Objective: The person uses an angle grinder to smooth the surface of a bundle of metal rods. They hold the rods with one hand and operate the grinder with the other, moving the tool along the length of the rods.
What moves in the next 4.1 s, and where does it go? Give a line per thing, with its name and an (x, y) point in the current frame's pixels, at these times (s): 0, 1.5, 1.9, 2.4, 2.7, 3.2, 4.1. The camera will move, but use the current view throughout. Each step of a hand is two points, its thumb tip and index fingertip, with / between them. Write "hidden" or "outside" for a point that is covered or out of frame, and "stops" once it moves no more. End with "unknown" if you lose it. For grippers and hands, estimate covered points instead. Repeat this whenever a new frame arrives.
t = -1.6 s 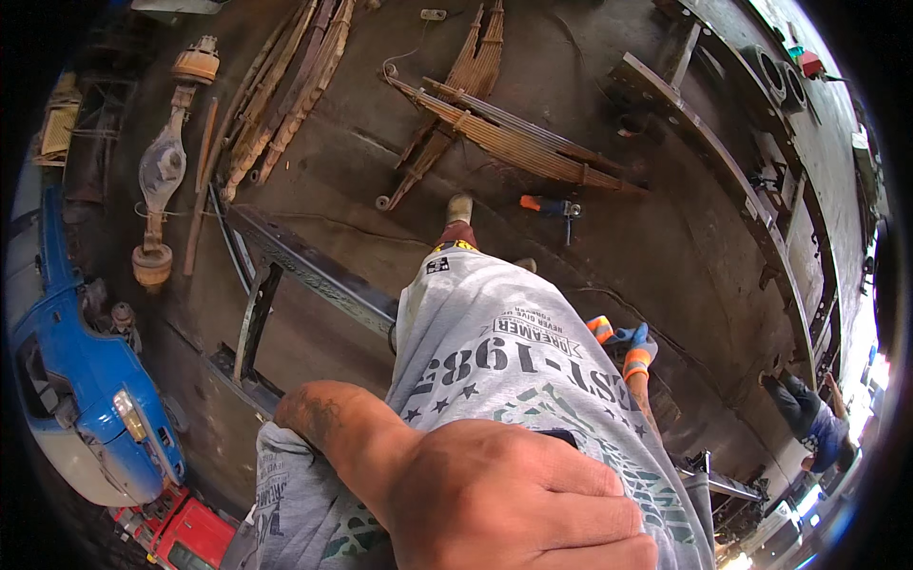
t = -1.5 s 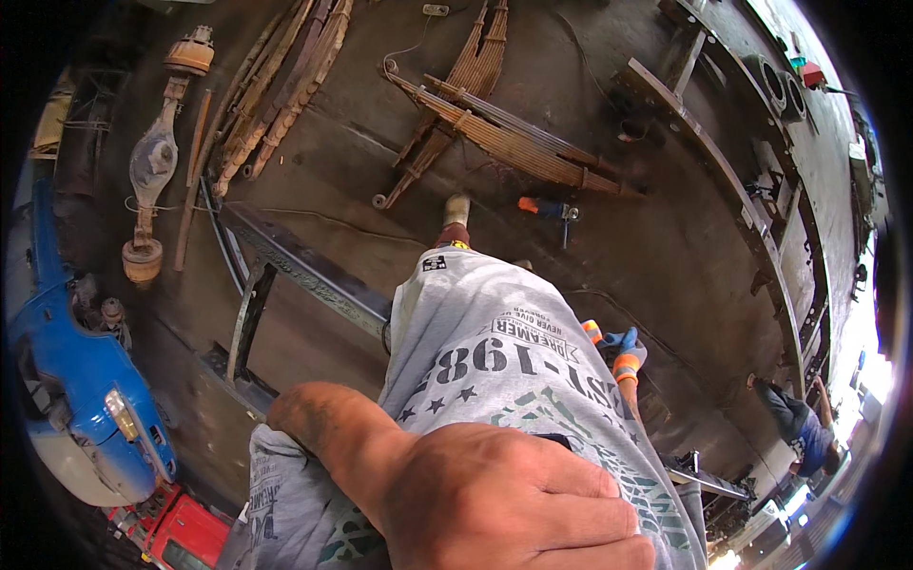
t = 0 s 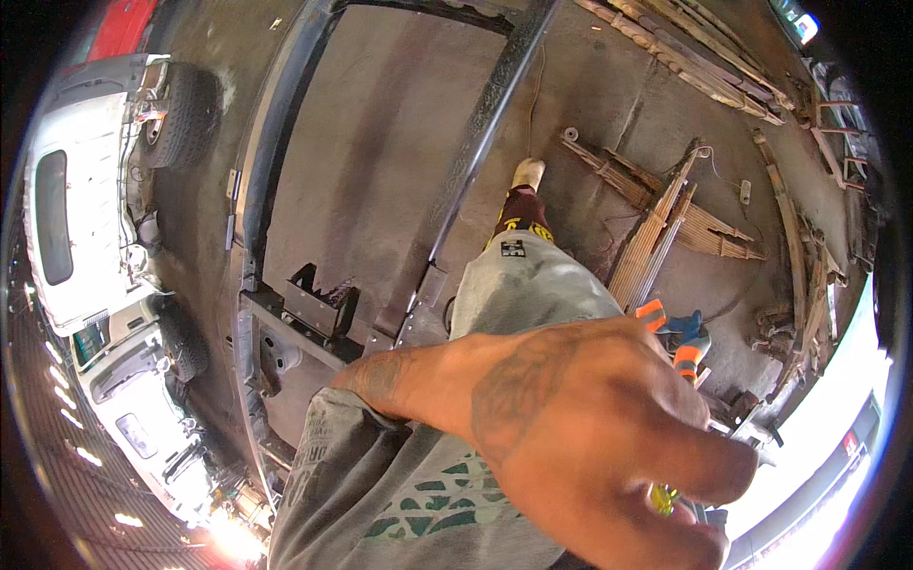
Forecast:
grey, blue and orange work glove: (659, 321) (694, 144) (659, 110) (659, 163) (662, 163) (693, 145) (700, 155)
small green lighter: (662, 499) (487, 254) hidden hidden hidden hidden (462, 176)
left hand: (673, 551)/(672, 522) (517, 243)/(509, 248) (537, 288)/(532, 284) (478, 199)/(463, 168) (480, 193)/(466, 168) (479, 186)/(461, 175) (477, 187)/(444, 159)
right hand: (697, 312)/(681, 319) (701, 106)/(700, 117) (653, 67)/(657, 80) (647, 112)/(659, 130) (653, 114)/(665, 131) (685, 103)/(693, 121) (698, 118)/(708, 136)

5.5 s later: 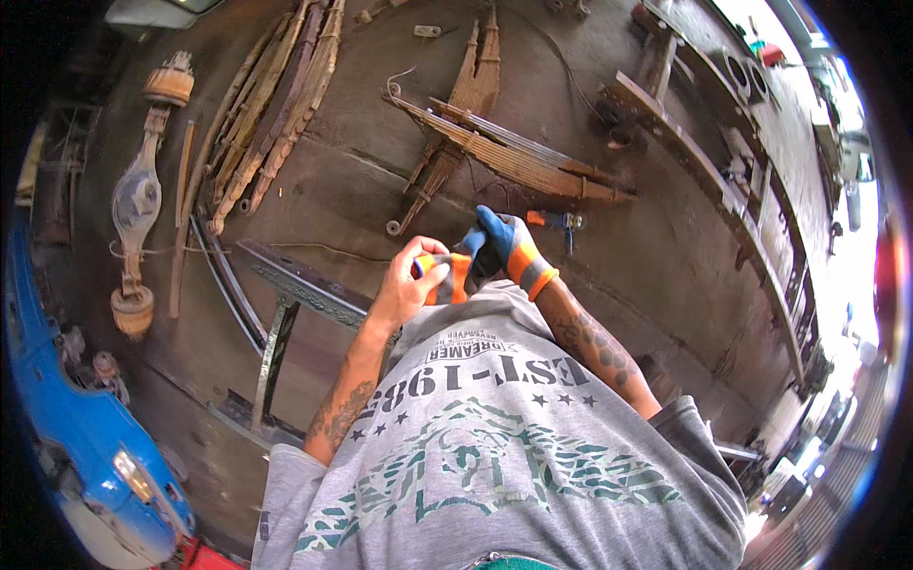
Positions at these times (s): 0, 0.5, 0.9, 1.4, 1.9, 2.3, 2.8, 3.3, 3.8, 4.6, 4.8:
grey, blue and orange work glove: (454, 271) (518, 241) (606, 206) (611, 212) (610, 221) (615, 216) (606, 224) stops
left hand: (443, 269)/(443, 258) (522, 219)/(525, 221) (630, 222)/(623, 221) (829, 314)/(793, 348) (864, 243)/(825, 293) (871, 345)/(842, 371) (869, 373)/(857, 378) (856, 347)/(845, 361) (849, 350)/(850, 358) unknown
right hand: (480, 208)/(471, 228) (555, 238)/(542, 230) (612, 213)/(604, 210) (618, 225)/(610, 223) (622, 231)/(613, 228) (615, 244)/(609, 243) (617, 229)/(609, 227) (618, 233)/(610, 231) (617, 230)/(611, 226) stops

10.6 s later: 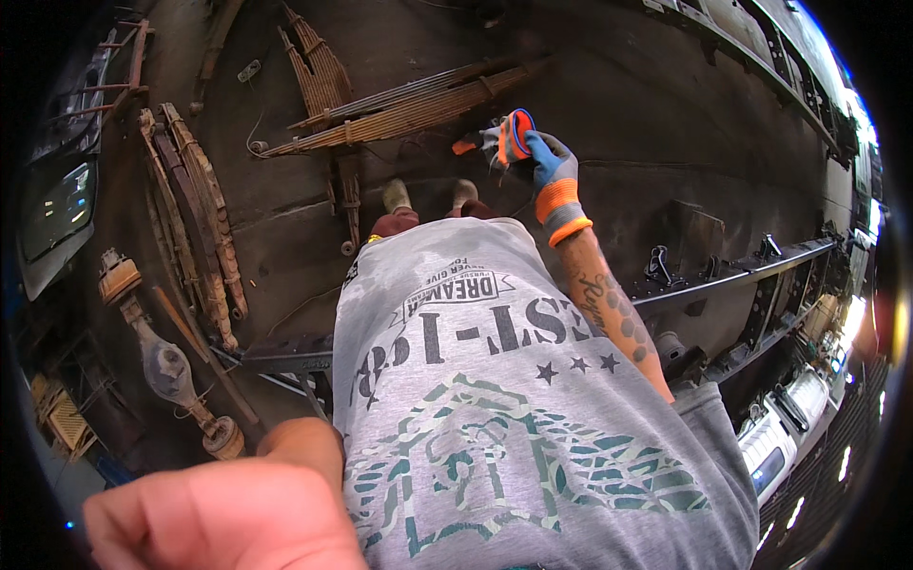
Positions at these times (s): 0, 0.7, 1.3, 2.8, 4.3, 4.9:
grey, blue and orange work glove: (509, 140) (506, 141) hidden (384, 151) (385, 174) (321, 144)
right hand: (529, 135)/(526, 131) (530, 139)/(528, 133) (528, 133)/(518, 131) (409, 194)/(425, 192) (457, 193)/(457, 178) (338, 212)/(353, 179)

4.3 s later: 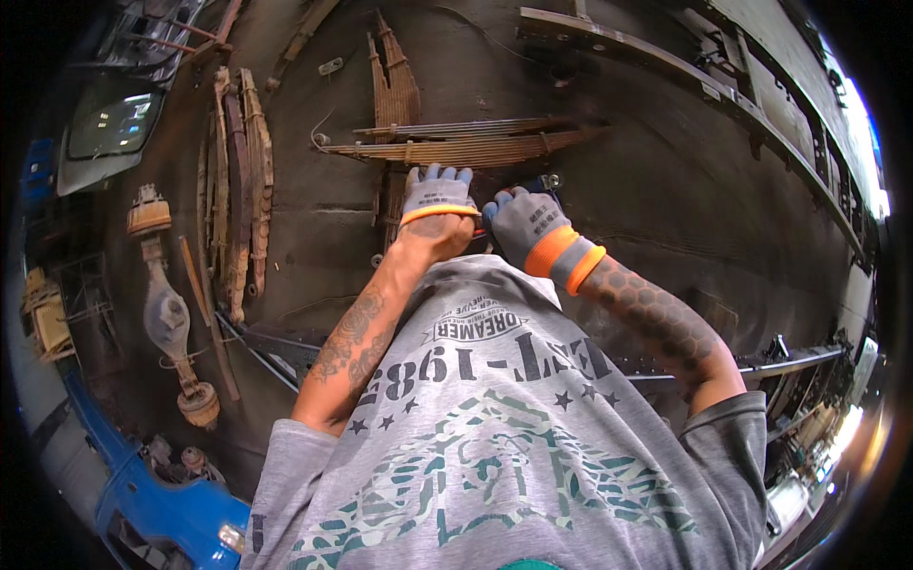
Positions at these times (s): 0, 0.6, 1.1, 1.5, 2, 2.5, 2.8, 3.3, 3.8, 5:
blue and orange angle grinder: (534, 187) (534, 187) (534, 187) (534, 187) (534, 187) (534, 187) (536, 187) (538, 185) (554, 171) (535, 164)
grey, blue and orange work glove: (438, 197) (394, 153) (395, 150) (368, 148) hidden hidden hidden hidden hidden hidden
left hand: (472, 208)/(466, 175) (351, 110)/(400, 100) (354, 102)/(397, 97) (333, 93)/(394, 88) (417, 145)/(436, 157) (499, 171)/(490, 166) (518, 205)/(512, 181) (524, 200)/(522, 186) (534, 186)/(545, 184) (495, 195)/(507, 191)
right hand: (497, 229)/(499, 217) (398, 212)/(417, 189) (450, 205)/(462, 188) (372, 229)/(385, 227) (407, 244)/(411, 246) (559, 184)/(556, 185) (590, 178)/(586, 175) (590, 190)/(589, 187) (537, 173)/(544, 171) (516, 167)/(521, 168)

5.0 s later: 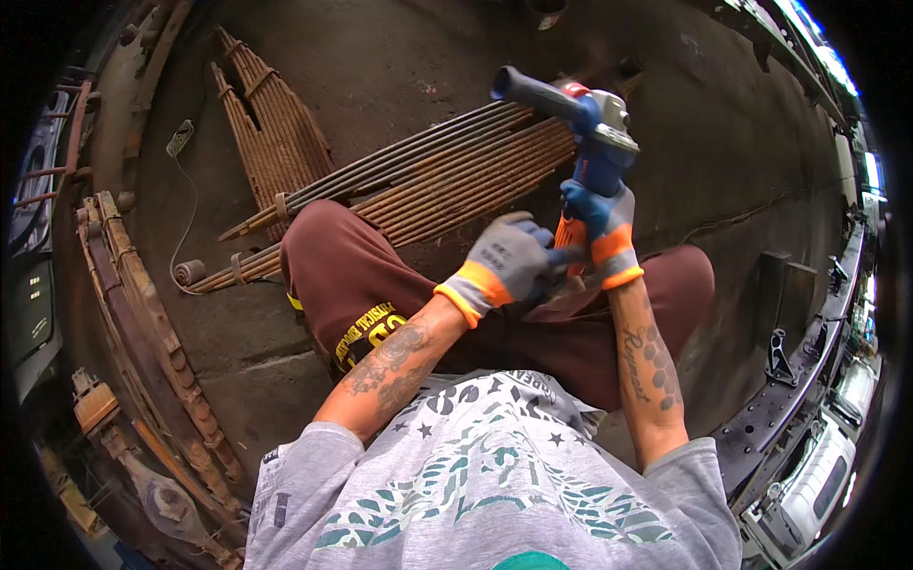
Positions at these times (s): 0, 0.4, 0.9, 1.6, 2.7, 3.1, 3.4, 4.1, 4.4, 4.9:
blue and orange angle grinder: (596, 168) (514, 135) (508, 137) (487, 125) (467, 122) (451, 132) (450, 129) (435, 137) (429, 141) (408, 148)
left hand: (545, 268)/(573, 254) (432, 159)/(422, 140) (451, 179)/(447, 175) (440, 160)/(430, 169) (421, 167)/(413, 175) (411, 184)/(400, 184) (409, 184)/(398, 185) (388, 192)/(378, 192) (389, 193)/(375, 194) (363, 199)/(349, 201)
right hand: (566, 188)/(573, 185) (503, 168)/(520, 152) (517, 162)/(517, 132) (508, 154)/(503, 124) (485, 150)/(480, 119) (474, 159)/(471, 129) (471, 158)/(470, 130) (453, 171)/(451, 138) (449, 172)/(443, 138) (431, 178)/(425, 144)

